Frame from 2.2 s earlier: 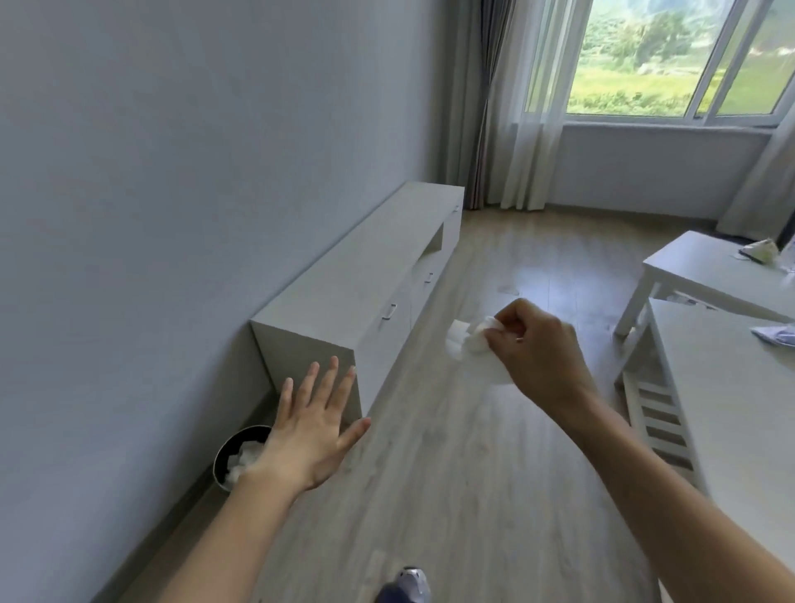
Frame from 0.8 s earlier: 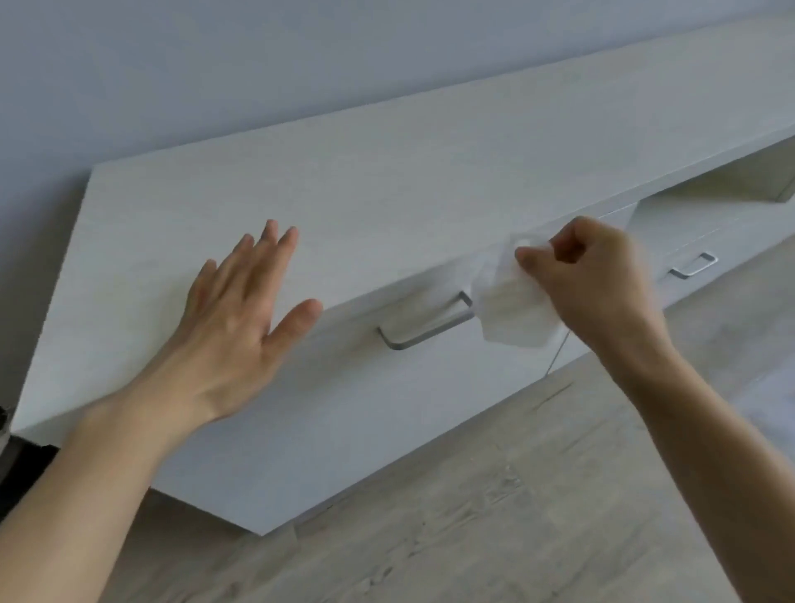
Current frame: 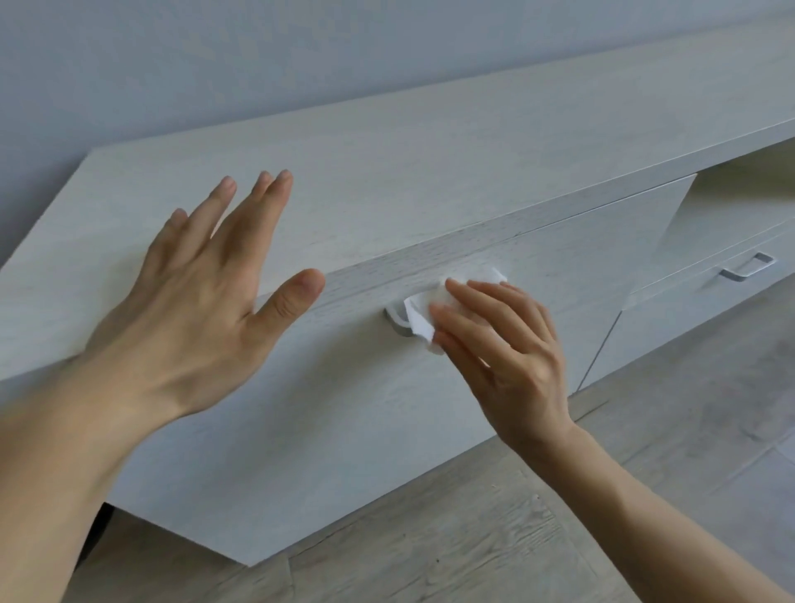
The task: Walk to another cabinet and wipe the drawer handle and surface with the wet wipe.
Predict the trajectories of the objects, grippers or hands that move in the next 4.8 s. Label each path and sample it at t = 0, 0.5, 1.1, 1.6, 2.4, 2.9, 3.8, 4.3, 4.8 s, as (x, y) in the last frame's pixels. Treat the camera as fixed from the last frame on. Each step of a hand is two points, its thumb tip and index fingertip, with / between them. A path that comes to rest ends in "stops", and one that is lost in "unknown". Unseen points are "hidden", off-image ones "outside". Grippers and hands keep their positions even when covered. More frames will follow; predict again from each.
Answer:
white wet wipe: (445, 303) (426, 303) (446, 302) (393, 329) (437, 305) (431, 310) (452, 291) (442, 294) (439, 298)
left hand: (311, 266)/(285, 159) (314, 269)/(289, 169) stops
right hand: (440, 313)/(441, 296) (389, 332)/(377, 306) (417, 316)/(424, 293) (405, 338)/(398, 313) (383, 324)/(387, 297) (389, 321)/(385, 300) (425, 316)/(421, 298) (392, 316)/(400, 302) (432, 315)/(456, 287)

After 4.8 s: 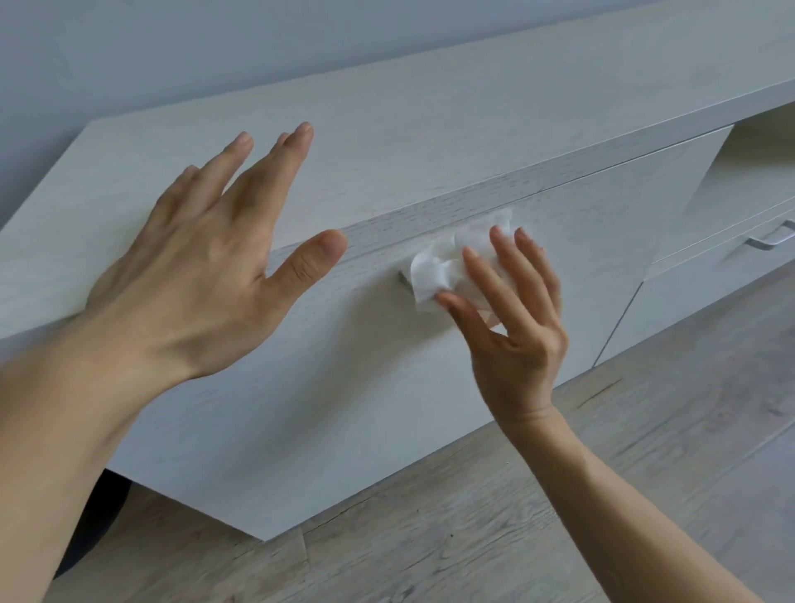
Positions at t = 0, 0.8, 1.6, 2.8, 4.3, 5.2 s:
white wet wipe: (457, 261) (450, 278) (456, 270) outside (771, 227) (775, 240)
left hand: (334, 224)/(302, 110) (332, 225)/(303, 114) (324, 219)/(297, 114) outside (756, 212)/(708, 181) (751, 216)/(712, 181)
right hand: (450, 279)/(475, 249) (448, 276)/(468, 244) (466, 273)/(478, 251) outside (778, 232)/(765, 230) (754, 241)/(749, 235)

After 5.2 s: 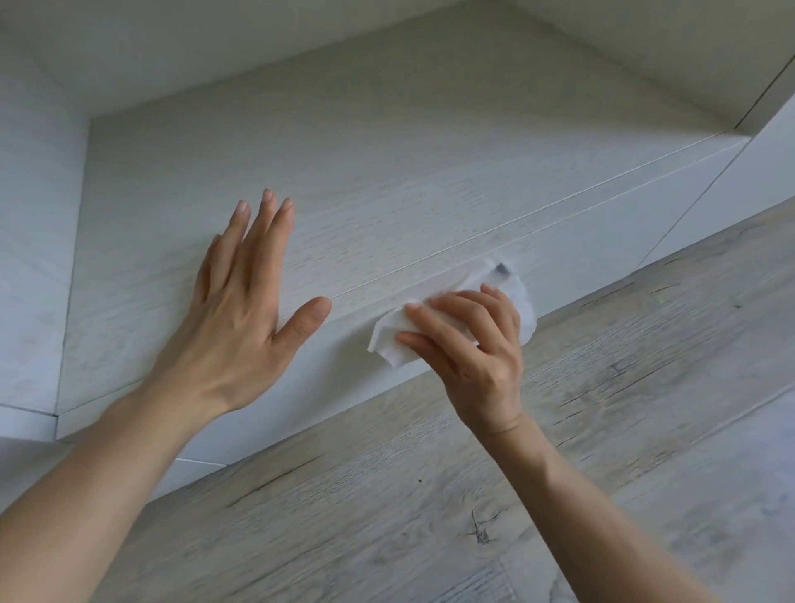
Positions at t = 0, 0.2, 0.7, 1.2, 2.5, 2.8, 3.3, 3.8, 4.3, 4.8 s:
white wet wipe: (453, 311) (471, 303) (462, 315) (470, 302) (451, 310) (431, 326) (450, 307) (439, 328) outside hidden
left hand: (325, 294)/(287, 198) (326, 293)/(287, 197) (326, 293)/(284, 196) (326, 292)/(283, 194) (328, 293)/(283, 198) (327, 291)/(283, 197) (327, 288)/(284, 196) (328, 288)/(286, 198) (545, 288)/(504, 155) unknown
right hand: (412, 314)/(414, 296) (439, 312)/(457, 286) (410, 322)/(416, 299) (457, 308)/(476, 279) (407, 316)/(420, 285) (396, 329)/(408, 295) (424, 319)/(458, 278) (418, 323)/(420, 292) outside unknown

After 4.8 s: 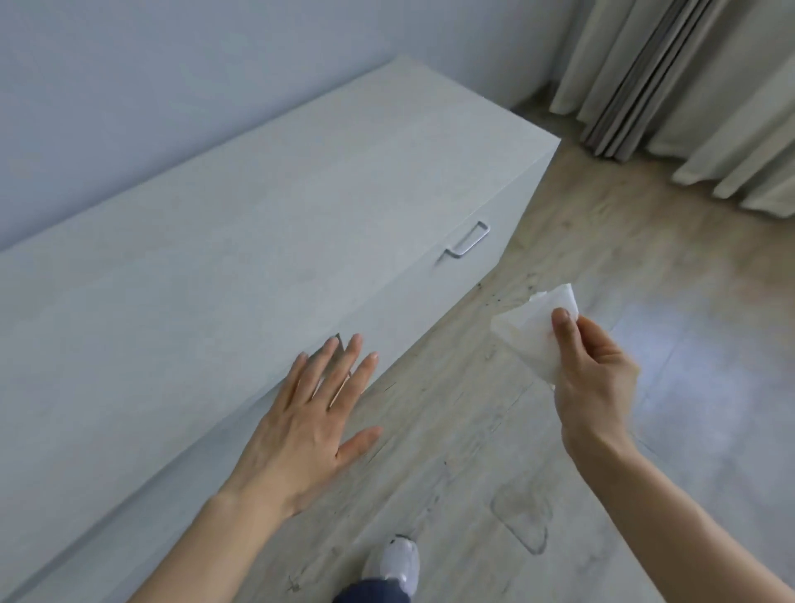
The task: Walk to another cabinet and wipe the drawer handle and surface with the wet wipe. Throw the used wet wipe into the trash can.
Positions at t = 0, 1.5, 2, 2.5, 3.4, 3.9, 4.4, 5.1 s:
white wet wipe: (535, 328) (460, 245) (474, 239) (485, 239) (469, 248) (485, 239) (499, 229) hidden
left hand: (375, 413)/(365, 350) (438, 266)/(414, 233) (441, 268)/(412, 234) (441, 267)/(414, 234) (439, 266)/(414, 233) (437, 266)/(414, 233) (437, 269)/(410, 241) unknown
right hand: (562, 308)/(548, 314) (447, 254)/(449, 247) (456, 249)/(459, 243) (470, 243)/(472, 231) (448, 260)/(449, 251) (462, 248)/(465, 238) (491, 242)/(478, 236) unknown

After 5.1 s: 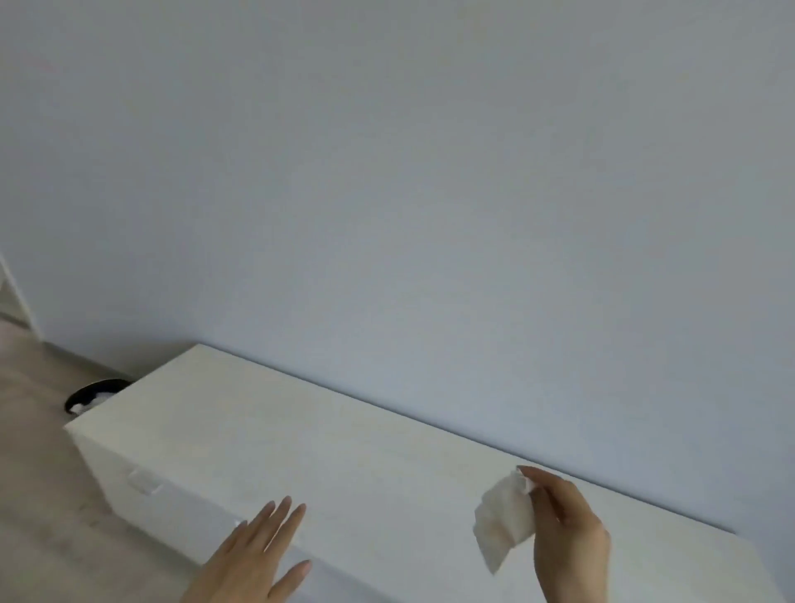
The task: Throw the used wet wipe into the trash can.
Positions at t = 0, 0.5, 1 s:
white wet wipe: (503, 520) outside outside
left hand: (310, 547)/(309, 511) outside outside
right hand: (528, 480)/(511, 472) outside outside

